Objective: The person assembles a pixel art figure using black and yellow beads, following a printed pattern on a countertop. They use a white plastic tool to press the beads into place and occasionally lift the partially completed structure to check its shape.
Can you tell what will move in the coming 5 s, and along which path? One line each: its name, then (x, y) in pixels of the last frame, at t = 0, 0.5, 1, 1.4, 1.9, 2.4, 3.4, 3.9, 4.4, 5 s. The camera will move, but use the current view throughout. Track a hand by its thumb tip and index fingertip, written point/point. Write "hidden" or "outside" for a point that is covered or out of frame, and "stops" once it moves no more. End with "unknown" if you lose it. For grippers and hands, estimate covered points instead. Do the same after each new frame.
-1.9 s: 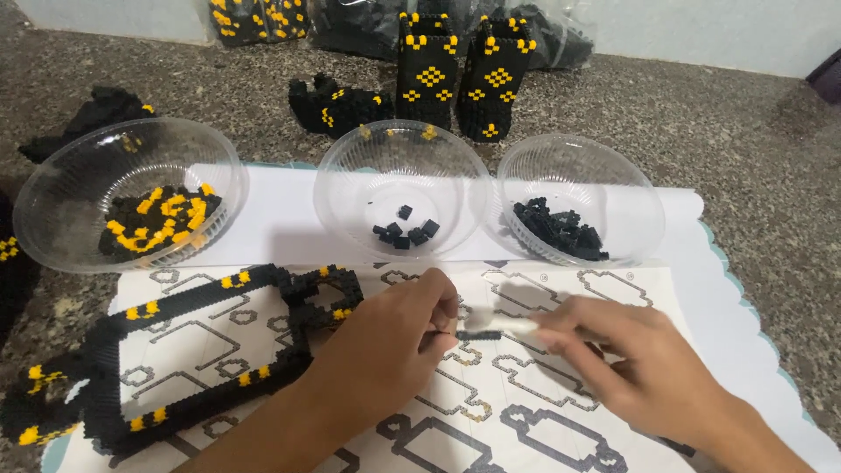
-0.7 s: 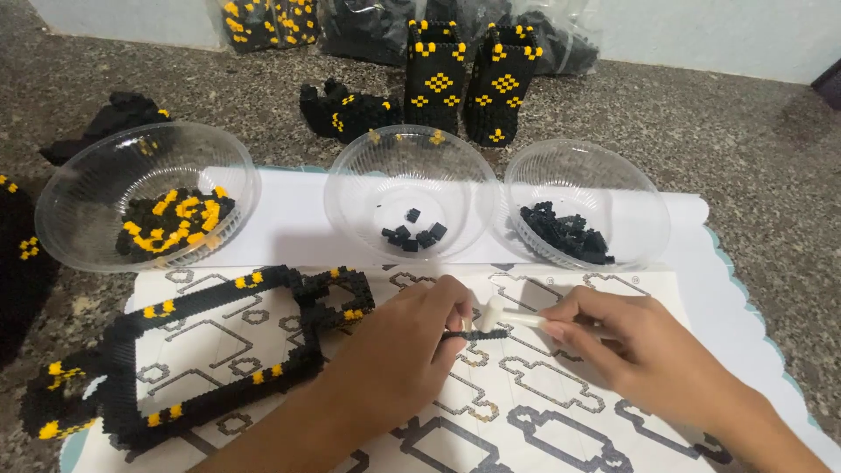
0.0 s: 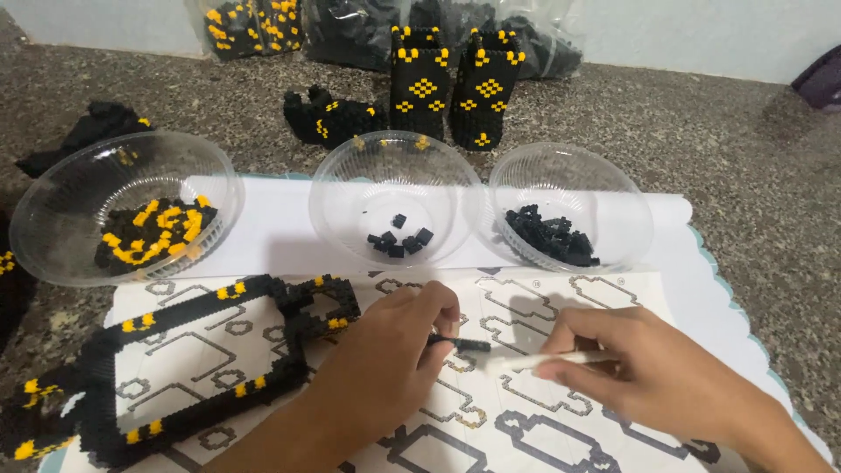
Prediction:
small white plastic mallet: (523, 363) (501, 374) (491, 376) stops
thin black bead strip: (460, 343) (468, 321) (494, 337) (484, 340) (485, 344) (486, 346) (480, 346) (480, 346) (481, 349) (468, 340)
left hand: (440, 348)/(448, 332) (462, 329)/(458, 312) (497, 363)/(482, 322) (484, 347)/(470, 309) (484, 353)/(465, 310) (485, 352)/(463, 310) (475, 362)/(479, 328) (472, 360)/(484, 339) (464, 353)/(483, 336) (460, 344)/(474, 322)
right hand: (538, 371)/(555, 379) (514, 382)/(512, 359) (529, 341)/(516, 344) (519, 360)/(505, 345) (523, 364)/(511, 355) (521, 370)/(509, 353) (508, 366)/(496, 339) (514, 363)/(496, 349) (506, 374)/(495, 360) (504, 372)/(494, 350)

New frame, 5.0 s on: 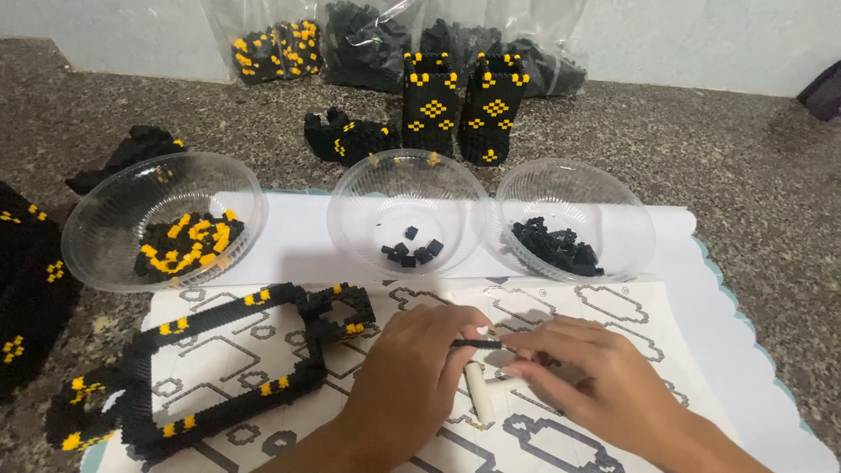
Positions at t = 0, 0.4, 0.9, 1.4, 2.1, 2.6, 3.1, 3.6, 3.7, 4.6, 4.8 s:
small white plastic mallet: (501, 386) (511, 385) (509, 331) (510, 338) (506, 389) (506, 390) (506, 390) hidden hidden hidden hidden
large black and yellow box-shaped torso: (29, 282) (29, 282) (29, 282) (29, 282) (29, 282) outside (202, 128) outside outside outside outside
left hand: (468, 348)/(482, 327) (453, 350)/(471, 324) (449, 349)/(463, 316) (450, 350)/(463, 315) (147, 305)/(85, 249) outside unknown
right hand: (509, 374)/(501, 353) (532, 394)/(519, 377) (544, 346)/(518, 342) (533, 352)/(512, 350) (522, 399)/(498, 377) (525, 402)/(502, 380) (550, 365)/(523, 336) outside outside (531, 22)/outside (509, 81)/(519, 30)

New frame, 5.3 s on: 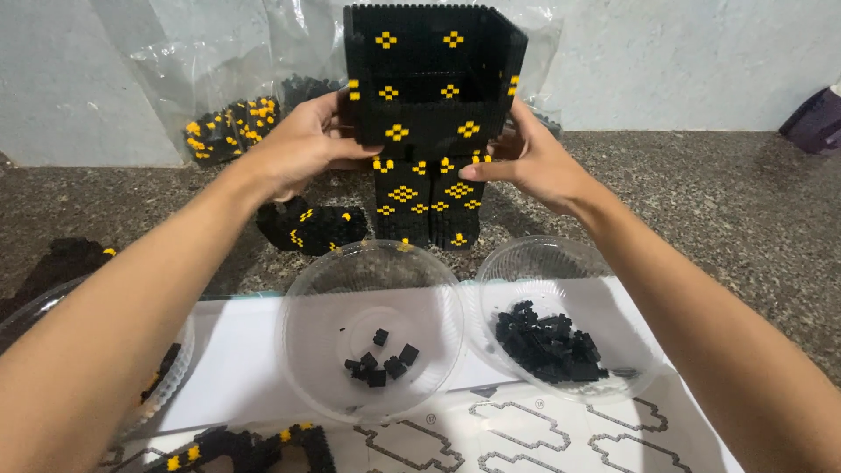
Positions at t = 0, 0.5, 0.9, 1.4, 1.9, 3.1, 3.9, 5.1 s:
large black and yellow box-shaped torso: (431, 84) (440, 94) (434, 89) (445, 96) stops
left hand: (381, 151)/(379, 110) (386, 167)/(386, 120) (398, 181)/(374, 110) (405, 183)/(379, 116) (393, 191)/(363, 114) (407, 172)/(386, 121) (410, 142)/(385, 117) (406, 162)/(385, 119)
right hand: (463, 186)/(474, 97) (485, 174)/(486, 110) (450, 173)/(461, 108) (456, 177)/(462, 115) (456, 178)/(466, 115) (473, 197)/(479, 142) (474, 197)/(476, 127) (477, 194)/(482, 135)

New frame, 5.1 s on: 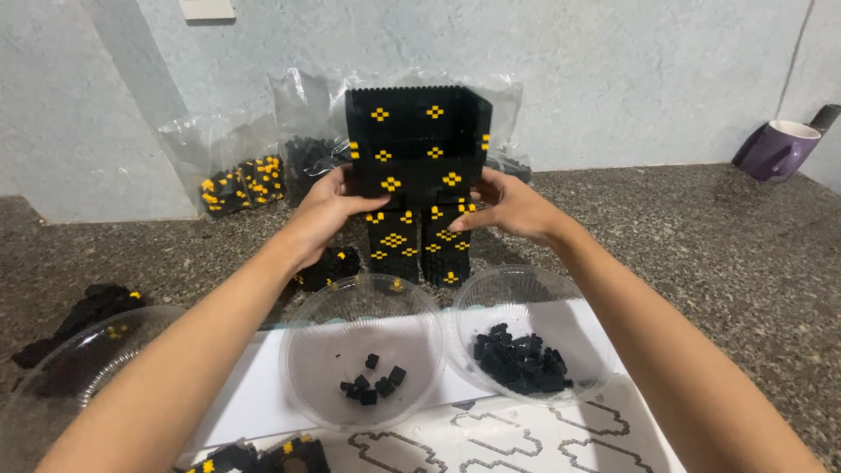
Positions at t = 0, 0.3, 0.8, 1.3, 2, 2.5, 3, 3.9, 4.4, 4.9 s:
large black and yellow box-shaped torso: (418, 147) (425, 151) (424, 150) (399, 143) (425, 149) (422, 153) stops
left hand: (389, 206)/(371, 170) (389, 210)/(377, 173) (386, 210)/(370, 173) (383, 171)/(367, 170) (398, 198)/(375, 166) (391, 215)/(378, 178) (391, 219)/(376, 179) (391, 236)/(375, 184) (389, 235)/(375, 184) (385, 224)/(376, 184)
right hand: (451, 229)/(454, 179) (454, 230)/(454, 192) (454, 229)/(458, 194) (453, 229)/(458, 181) (445, 233)/(457, 183) (455, 210)/(450, 187) stops

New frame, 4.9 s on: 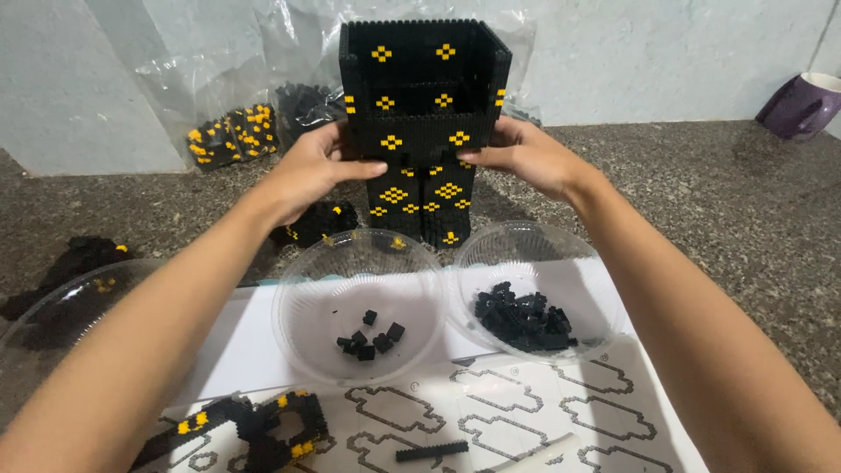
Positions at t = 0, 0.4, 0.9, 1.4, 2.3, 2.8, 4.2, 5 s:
small white plastic mallet: (526, 457) (526, 457) (526, 457) (526, 457) outside outside outside outside
thin black bead strip: (431, 451) (431, 451) (431, 451) (431, 451) (431, 451) (428, 463) stops
large black and yellow box-shaped torso: (423, 95) (423, 98) (423, 98) (423, 98) (423, 98) (423, 98) (419, 42) (287, 209)
clear bowl with a few black beads: (361, 309) (361, 309) (361, 309) (304, 310) stops
clear bowl with many black beads: (539, 293) (539, 293) (539, 293) (579, 287) (585, 282) stops
left hand: (384, 176)/(374, 132) (333, 219)/(326, 163) (329, 421)/(335, 356) (251, 408)/(272, 388) (429, 462)/(439, 423) outside/(437, 434) outside/(368, 1) (221, 143)/(196, 104)
right hand: (463, 160)/(459, 139) (514, 166)/(511, 130) (524, 469)/(507, 405) (599, 366)/(584, 342) outside (567, 466)/outside (550, 456)/(530, 465) (553, 451)/(529, 469)

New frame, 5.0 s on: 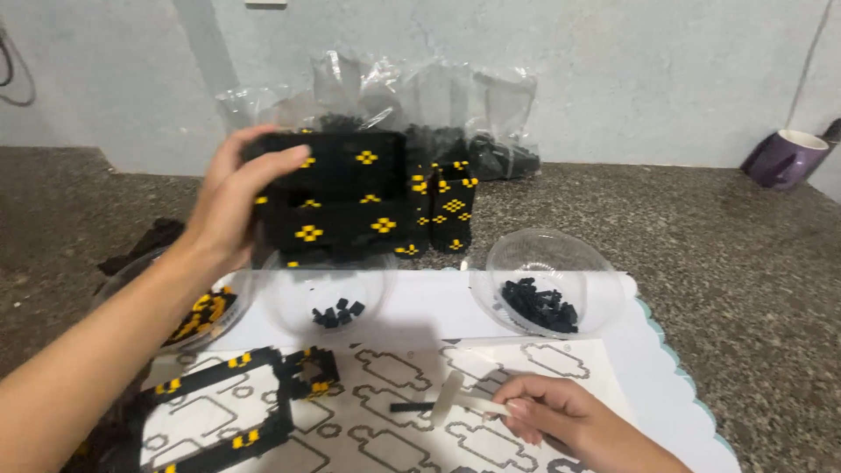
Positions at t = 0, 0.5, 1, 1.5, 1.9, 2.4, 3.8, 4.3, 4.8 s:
small white plastic mallet: (470, 402) (478, 400) (480, 406) (482, 404) (482, 404) (507, 343) (474, 412) (490, 405) (487, 409)
large black and yellow box-shaped torso: (334, 197) (178, 181) (238, 186) (236, 198) (235, 192) (235, 206) stops
left hand: (300, 151)/(282, 126) (155, 148)/(92, 131) (227, 160)/(177, 143) (222, 190)/(180, 156) (221, 201)/(179, 156) (412, 387)/(413, 349) (397, 411)/(398, 396) (396, 408)/(392, 400) (399, 408)/(394, 402)
right hand: (510, 400)/(492, 415) (514, 402)/(494, 413) (515, 401)/(498, 418) (516, 404)/(498, 415) (518, 403)/(499, 414) (534, 370)/(514, 377) (501, 420)/(494, 414) (504, 419)/(497, 413) (516, 419)/(512, 422)

